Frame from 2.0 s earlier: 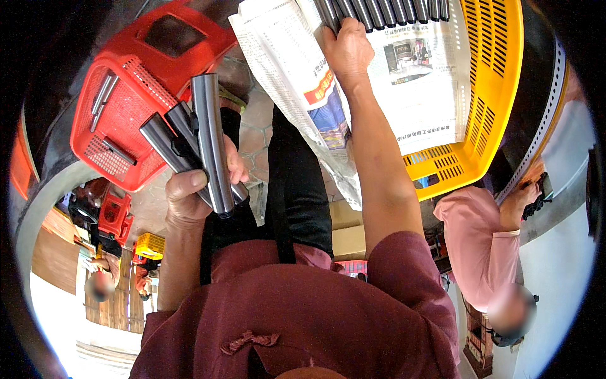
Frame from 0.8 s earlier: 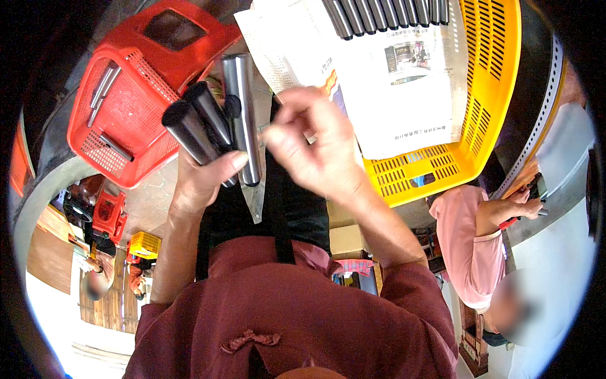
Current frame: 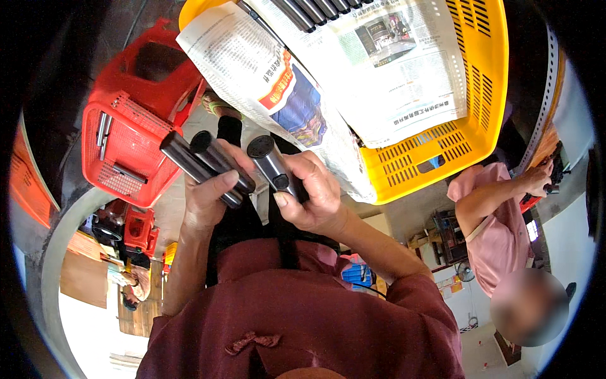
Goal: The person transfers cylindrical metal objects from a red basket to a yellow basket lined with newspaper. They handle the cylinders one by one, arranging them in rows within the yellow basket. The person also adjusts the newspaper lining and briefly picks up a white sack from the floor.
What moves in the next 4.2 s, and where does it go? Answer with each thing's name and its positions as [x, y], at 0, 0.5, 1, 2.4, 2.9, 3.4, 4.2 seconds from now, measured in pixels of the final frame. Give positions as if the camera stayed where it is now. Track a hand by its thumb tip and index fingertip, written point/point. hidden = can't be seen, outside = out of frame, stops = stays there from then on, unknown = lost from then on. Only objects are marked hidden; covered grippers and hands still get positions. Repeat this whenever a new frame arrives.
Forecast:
loose newspaper sheet: [270, 95] [273, 94] [259, 109] [245, 133] [251, 133] [233, 132] [249, 123]
gray metal cylinder with black ends: [275, 169] [265, 187] [325, 49] [392, 127] [366, 90] outside hidden
gray metal cylinder with black ends: [197, 169] [206, 107] [179, 161] [173, 186] [170, 195] [174, 202] [165, 198]
gray metal cylinder with black ends: [223, 162] [224, 107] [201, 154] [192, 176] [191, 185] [193, 189] [185, 189]
left hand: [234, 178]/[235, 143] [210, 106]/[222, 85] [195, 158]/[197, 136] [191, 175]/[180, 157] [184, 183]/[182, 163] [190, 189]/[183, 173] [183, 186]/[176, 171]
right hand: [277, 190]/[283, 158] [271, 209]/[269, 174] [319, 69]/[333, 48] [382, 125]/[384, 121] [356, 104]/[370, 95] [280, 24]/[286, 15] [324, 109]/[325, 100]

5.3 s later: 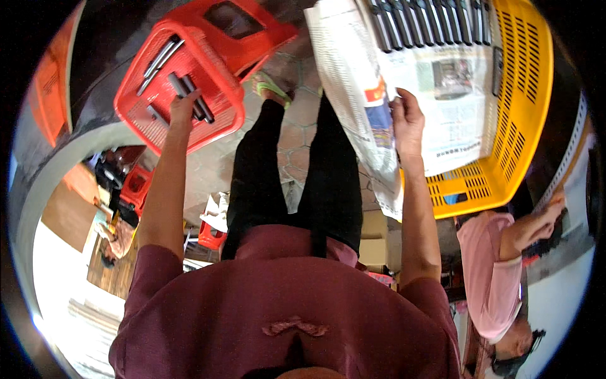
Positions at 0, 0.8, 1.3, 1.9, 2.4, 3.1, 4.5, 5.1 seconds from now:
loose newspaper sheet: [358, 104] [367, 94] [359, 95] [366, 95] [364, 96] [374, 97] [357, 109] [394, 137]
left hand: [198, 89]/[194, 93] [334, 2]/[310, 2] [324, 2]/[314, 6] [343, 17]/[328, 23] [352, 19]/[333, 26] [423, 36]/[391, 21] [368, 51]/[366, 42] [385, 104]/[385, 93]
right hand: [396, 101]/[396, 90] [384, 32]/[385, 7] [368, 28]/outside [368, 26]/outside [366, 25]/outside [374, 16]/outside [362, 25]/outside [363, 27]/outside

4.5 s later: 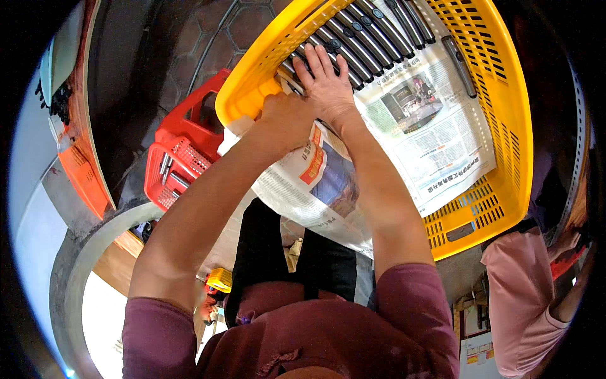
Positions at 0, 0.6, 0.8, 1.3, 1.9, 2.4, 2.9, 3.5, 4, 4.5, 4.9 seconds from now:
loose newspaper sheet: [308, 180] [331, 204] [334, 215] [337, 235] [336, 215] [317, 174] [314, 234] [304, 265] [258, 295] [257, 310] [270, 307]
left hand: [301, 123]/[300, 112] [312, 177]/[314, 164] [307, 218]/[310, 196] [303, 262]/[314, 234] [302, 261]/[326, 206] [332, 221]/[331, 214] [303, 289]/[300, 280] [292, 315]/[289, 307] [222, 317]/[228, 310] [236, 310]/[242, 308] [266, 316]/[277, 318]
right hand: [300, 91]/[297, 58] [303, 92]/[297, 60] [301, 91]/[297, 59] [301, 92]/[305, 54] [368, 160]/[373, 132] unknown

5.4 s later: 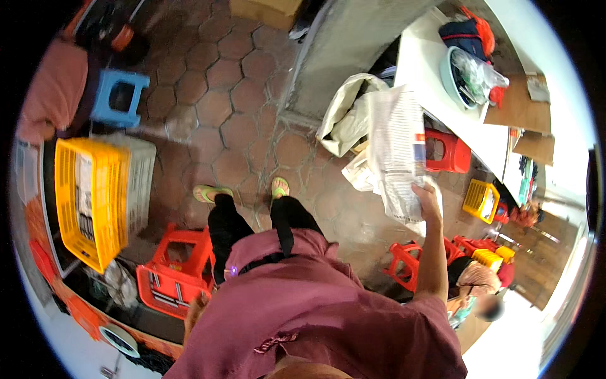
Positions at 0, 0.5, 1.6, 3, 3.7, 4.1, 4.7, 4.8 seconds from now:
loose newspaper sheet: [400, 152] [428, 130] [433, 43] hidden hidden hidden hidden hidden
gray metal cylinder with black ends: [158, 274] [158, 274] [158, 274] [158, 274] [171, 278] [173, 296] [106, 284] [103, 278]
gray metal cylinder with black ends: [153, 276] [153, 276] [153, 276] [153, 276] [165, 288] [161, 303] [78, 262] [76, 244]
left hand: [201, 294]/[197, 297] [167, 227]/[168, 227] [317, 280]/[321, 279] [235, 254]/[239, 250] [188, 295]/[188, 293] [180, 303]/[183, 296] [108, 285]/[107, 276] [103, 277]/[104, 270]
right hand: [411, 183]/[408, 177] [433, 150]/[434, 145] [435, 35]/[448, 34] [133, 261]/[134, 261] [169, 268]/[170, 280] [173, 290]/[165, 290] [90, 242]/[85, 235] [84, 220]/[81, 215]

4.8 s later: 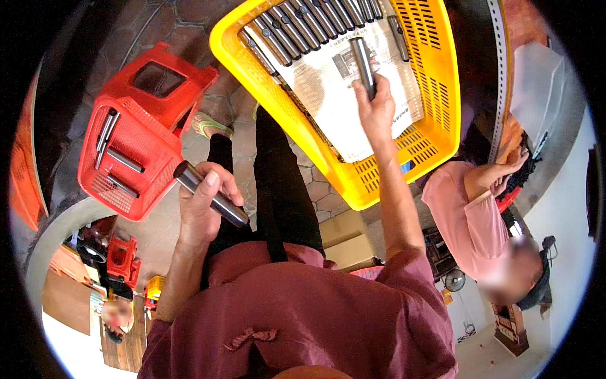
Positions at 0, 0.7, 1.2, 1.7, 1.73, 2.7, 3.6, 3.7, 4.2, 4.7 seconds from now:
gray metal cylinder with black ends: [211, 194] [239, 168] [233, 176] [228, 176] [229, 175] [232, 129] [257, 52] [255, 51] stops
gray metal cylinder with black ends: [363, 68] [341, 69] [317, 71] stops
left hand: [211, 175]/[225, 177] [249, 151]/[248, 157] [247, 160]/[247, 168] [246, 163]/[246, 171] [246, 162]/[247, 170] [243, 129]/[242, 114] [247, 141]/[257, 134] [246, 144]/[256, 136] [240, 146]/[249, 141] [237, 60]/[241, 69]
right hand: [356, 85]/[370, 80] [330, 80]/[340, 84] [339, 13]/[347, 1] [317, 32]/[319, 24] [309, 39]/[310, 32] [243, 148]/[247, 99] [258, 60]/[275, 55] [257, 62]/[274, 58] [268, 63]/[270, 59] [257, 61]/[272, 56]

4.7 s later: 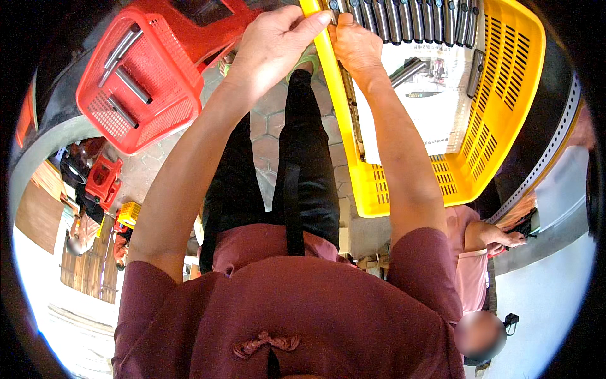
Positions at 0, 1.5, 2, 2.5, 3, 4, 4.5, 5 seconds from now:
left hand: [321, 17]/[316, 28] [334, 17]/[331, 27] [334, 15]/[333, 27] [335, 19]/[333, 32] [331, 16]/[335, 28] [333, 18]/[331, 28] [327, 19]/[327, 25] [326, 17]/[325, 27]
right hand: [327, 26]/[346, 28] [333, 32]/[345, 34] [329, 29]/[343, 31] [337, 28]/[359, 19] [337, 27]/[364, 17] [365, 25]/[386, 18] [386, 20]/[408, 16] [411, 20]/[433, 17]

